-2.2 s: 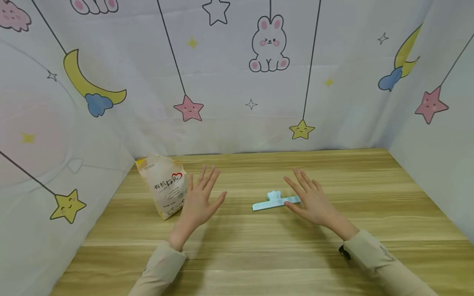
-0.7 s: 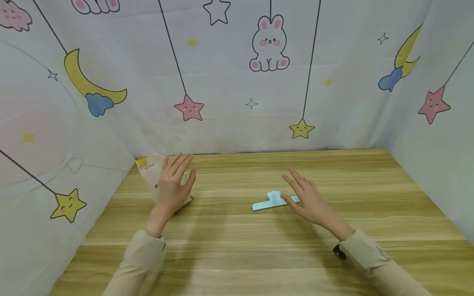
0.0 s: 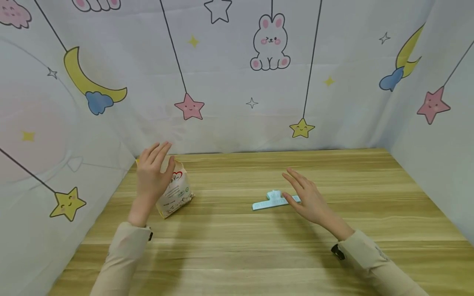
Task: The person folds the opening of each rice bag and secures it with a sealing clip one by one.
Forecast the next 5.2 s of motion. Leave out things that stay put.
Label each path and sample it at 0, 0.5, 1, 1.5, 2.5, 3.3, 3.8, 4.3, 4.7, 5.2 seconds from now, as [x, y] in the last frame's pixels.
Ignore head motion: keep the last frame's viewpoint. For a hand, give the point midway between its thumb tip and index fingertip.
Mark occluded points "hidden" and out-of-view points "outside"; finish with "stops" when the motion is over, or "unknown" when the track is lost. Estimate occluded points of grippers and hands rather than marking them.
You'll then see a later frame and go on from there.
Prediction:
right hand: [278, 183] [273, 180] [266, 178] [258, 176] [228, 170] [202, 163] [194, 156] [187, 151] [178, 154] [175, 158]

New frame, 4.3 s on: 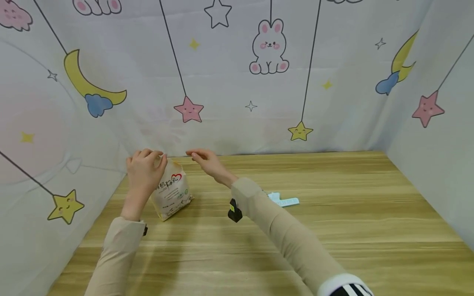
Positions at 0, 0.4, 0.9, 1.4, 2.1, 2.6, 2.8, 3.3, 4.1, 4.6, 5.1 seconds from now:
left hand: [162, 155] [162, 156] [165, 159] [167, 163] [169, 165] stops
right hand: [186, 153] [178, 156] [175, 160] [174, 163] [174, 167] [175, 168] [175, 168] [176, 168] stops

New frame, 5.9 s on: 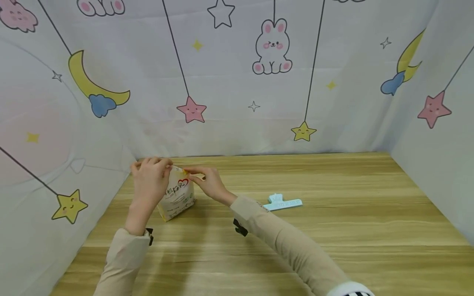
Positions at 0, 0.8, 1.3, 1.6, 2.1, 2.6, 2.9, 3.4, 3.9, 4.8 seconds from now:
right hand: [184, 172] [186, 173] [197, 172] [209, 170] [216, 171] [223, 173] [231, 174] [241, 177] [251, 176] [260, 181]

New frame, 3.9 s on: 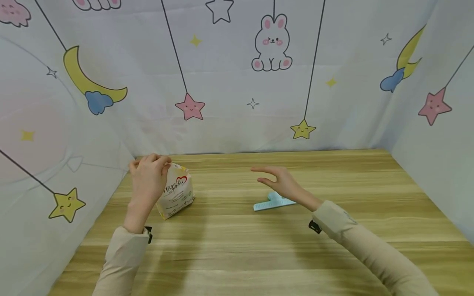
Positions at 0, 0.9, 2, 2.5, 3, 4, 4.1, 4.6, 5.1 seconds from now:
right hand: [250, 174] [259, 178] [266, 192] [266, 195] [267, 197] stops

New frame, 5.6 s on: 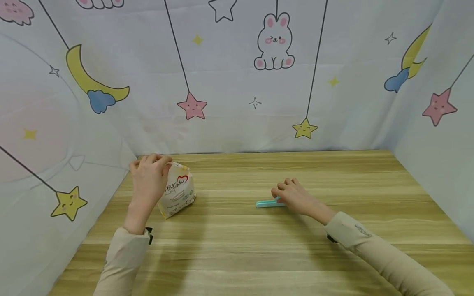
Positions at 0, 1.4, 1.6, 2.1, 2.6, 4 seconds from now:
light blue sealing clip: [278, 201] [270, 193] [267, 191] [262, 187] [253, 183] [233, 175]
right hand: [272, 200] [265, 193] [263, 192] [256, 187] [247, 182] [230, 173]

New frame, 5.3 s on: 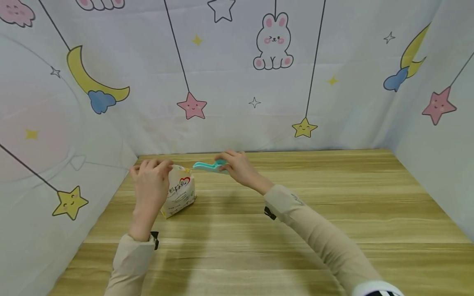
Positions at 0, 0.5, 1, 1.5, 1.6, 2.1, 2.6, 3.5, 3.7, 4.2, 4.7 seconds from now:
light blue sealing clip: [213, 167] [205, 165] [198, 163] [192, 165] [190, 164] [187, 164] [186, 164] [181, 164] stops
right hand: [213, 165] [206, 163] [200, 160] [196, 159] [195, 159] [193, 157] [190, 157] [184, 157] stops

